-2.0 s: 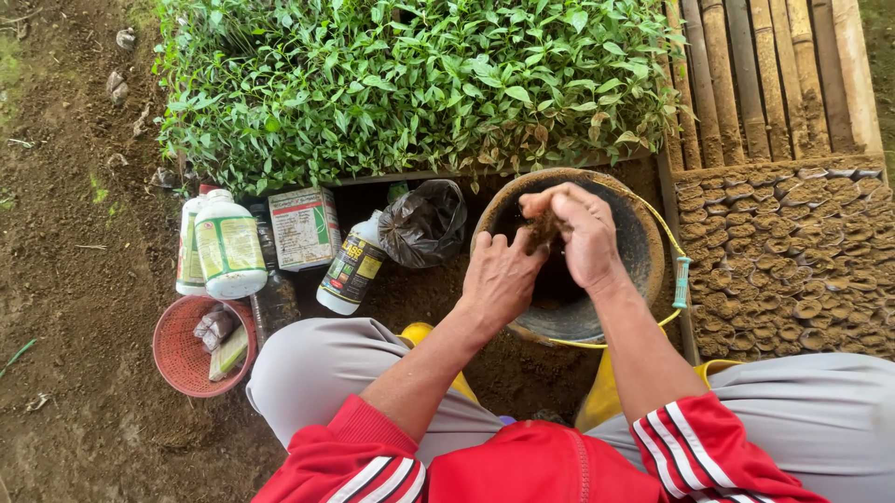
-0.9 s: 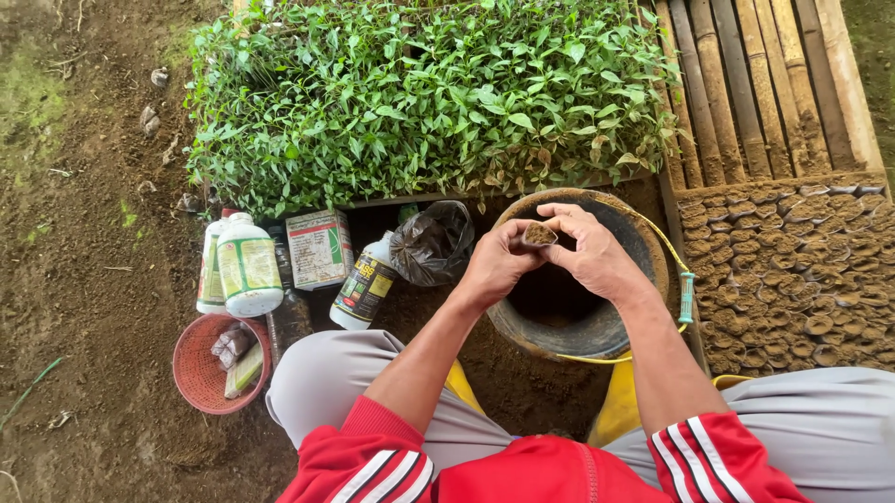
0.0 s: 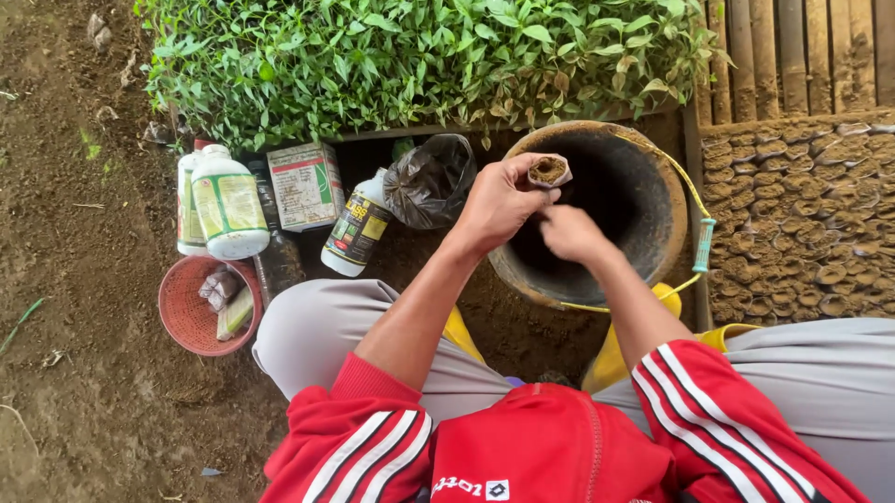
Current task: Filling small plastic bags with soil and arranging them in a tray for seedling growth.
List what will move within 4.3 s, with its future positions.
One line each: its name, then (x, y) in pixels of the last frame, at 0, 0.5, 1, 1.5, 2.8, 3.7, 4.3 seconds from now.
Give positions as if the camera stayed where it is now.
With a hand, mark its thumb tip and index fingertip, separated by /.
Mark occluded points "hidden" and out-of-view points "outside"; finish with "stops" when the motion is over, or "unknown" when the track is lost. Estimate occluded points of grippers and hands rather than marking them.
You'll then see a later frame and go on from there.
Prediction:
left hand: (566, 199)/(567, 160) (560, 206)/(564, 170) (560, 203)/(565, 166) (559, 210)/(566, 180) (561, 193)/(560, 158) (563, 194)/(562, 155) (561, 194)/(560, 131)
right hand: (544, 229)/(541, 225) (535, 262)/(540, 259) (546, 211)/(539, 224) (648, 86)/(625, 123) (594, 145)/(547, 129) (596, 138)/(543, 164) (571, 194)/(561, 150)

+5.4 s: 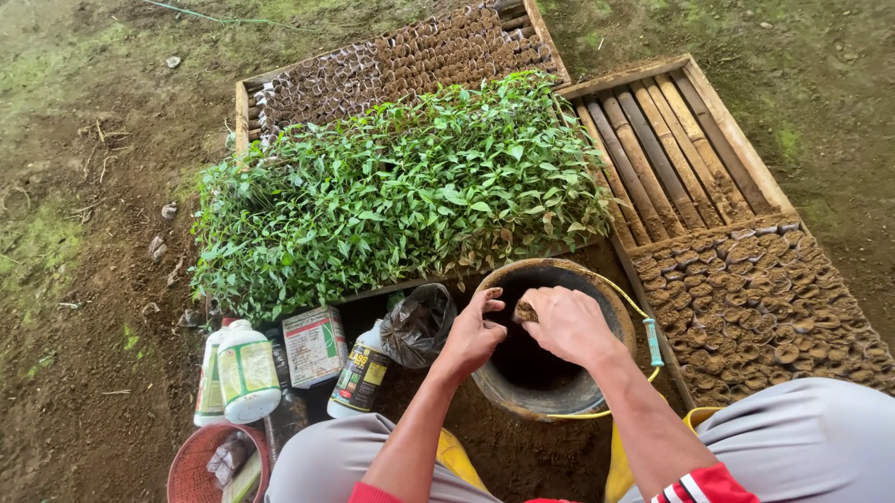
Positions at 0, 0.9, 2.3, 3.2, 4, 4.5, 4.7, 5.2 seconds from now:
small plastic seedling bag: (524, 313) (884, 368) (733, 439) hidden hidden hidden hidden hidden
left hand: (500, 336)/(501, 292) (488, 333)/(477, 302) (485, 346)/(474, 317) (486, 337)/(480, 308) (501, 329)/(495, 299) (504, 324)/(504, 315) (505, 331)/(505, 324) (494, 318)/(496, 302)
right hand: (526, 330)/(530, 310) (873, 374)/outside (733, 442)/(735, 449) (774, 286)/(777, 251) (542, 352)/(547, 351) (530, 326)/(530, 335) (528, 318)/(527, 328) (522, 317)/(521, 314)

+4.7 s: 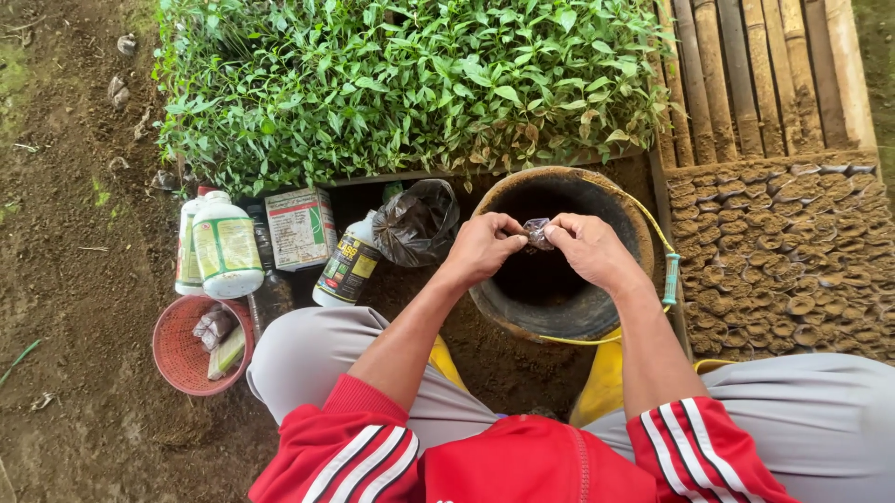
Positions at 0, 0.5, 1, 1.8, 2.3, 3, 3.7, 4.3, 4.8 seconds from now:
small plastic seedling bag: (538, 233) (536, 224) (533, 226) (533, 224) (530, 224) (536, 218) (542, 211) (547, 214) (549, 212)
left hand: (522, 246)/(522, 238) (512, 231)/(516, 213) (523, 238)/(526, 229) (523, 234)/(527, 226) (516, 229)/(520, 224) (525, 234)/(527, 219) (531, 235)/(532, 203) (528, 231)/(532, 211) (532, 237)/(540, 208)
right hand: (551, 234)/(547, 245) (545, 233)/(543, 230) (543, 235)/(540, 231) (542, 231)/(540, 230) (533, 230)/(533, 226) (549, 218)/(543, 220) (559, 216)/(556, 214) (561, 215)/(568, 218) (564, 217)/(567, 220)

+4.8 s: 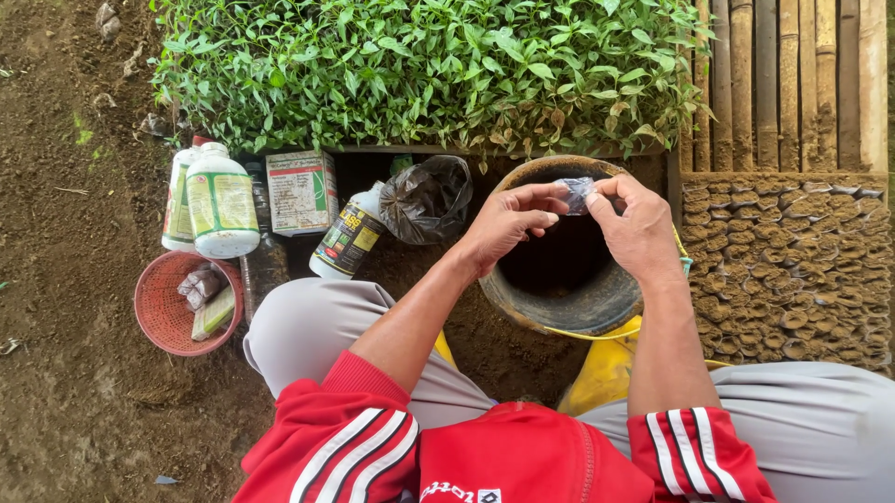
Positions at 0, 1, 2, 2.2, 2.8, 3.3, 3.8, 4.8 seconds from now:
small plastic seedling bag: (575, 196) (562, 182) (562, 191) (565, 195) (547, 215) (554, 229) (557, 225) (527, 195)
left hand: (554, 220)/(565, 191) (549, 213)/(558, 177) (549, 223)/(559, 185) (551, 226)/(563, 189) (528, 233)/(546, 217) (535, 247)/(548, 233) (538, 250)/(549, 236) (509, 225)/(532, 196)
right hand: (590, 203)/(592, 207) (551, 268)/(562, 273) (524, 242)/(513, 249) (522, 228)/(509, 233) (608, 194)/(589, 204) (615, 160)/(587, 186) (614, 164)/(593, 196) (535, 234)/(545, 234)

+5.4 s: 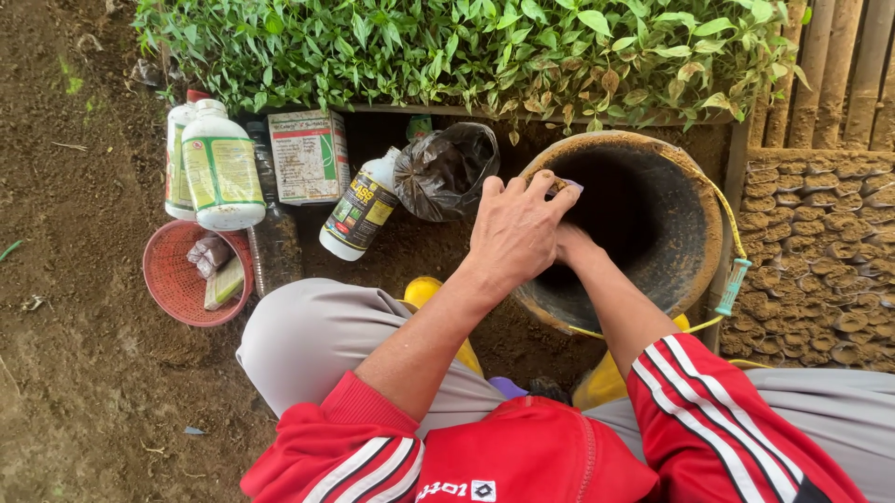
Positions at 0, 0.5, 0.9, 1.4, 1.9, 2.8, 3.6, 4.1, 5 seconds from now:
small plastic seedling bag: (565, 189) (572, 196) (596, 208) (581, 198) (585, 205) (592, 203) (591, 196) (588, 203) (594, 211)
left hand: (542, 222)/(573, 191) (547, 220)/(573, 198) (558, 224)/(582, 205) (562, 225)/(577, 216) (562, 226)/(589, 208) (599, 230)/(606, 185) (601, 232)/(613, 192) (597, 235)/(609, 193) (604, 241)/(613, 196)
right hand: (551, 224)/(562, 230) (585, 196)/(576, 210) (696, 133)/(656, 162) (654, 143)/(620, 166) (578, 224)/(563, 199) (584, 229)/(584, 196) (664, 196)/(638, 176) (584, 247)/(595, 246) (558, 220)/(553, 206)

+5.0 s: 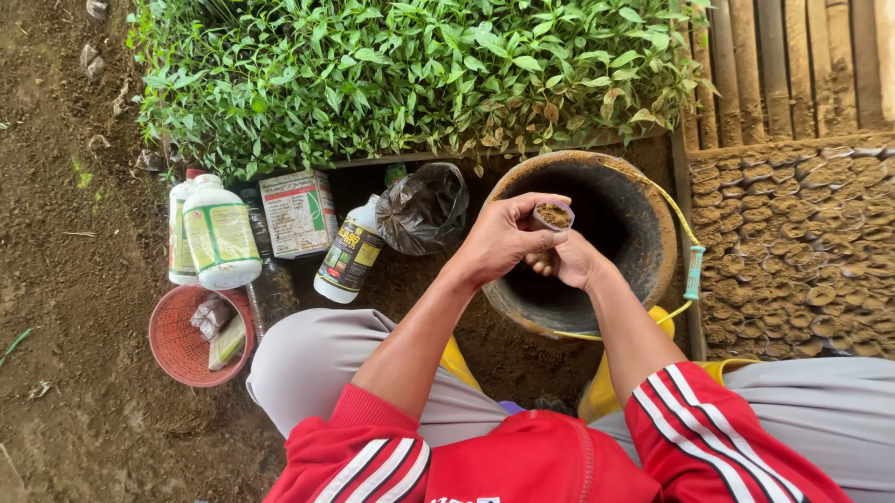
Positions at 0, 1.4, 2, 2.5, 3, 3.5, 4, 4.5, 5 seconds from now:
small plastic seedling bag: (552, 218) (558, 220) (554, 217) (554, 221) (560, 232) (567, 226) (578, 225) outside (838, 368)
left hand: (564, 241)/(566, 204) (570, 248)/(570, 217) (572, 242)/(569, 208) (571, 245)/(571, 199) (552, 256)/(566, 199) (558, 248)/(568, 222) (545, 249)/(546, 199) (527, 240)/(524, 192) (510, 232)/(506, 190)
right hand: (532, 240)/(526, 230) (623, 192)/(569, 182) (620, 200)/(546, 205) (582, 221)/(570, 181) (559, 253)/(565, 219) (560, 244)/(571, 215) (574, 244)/(585, 218) outside (833, 368)/(832, 379)

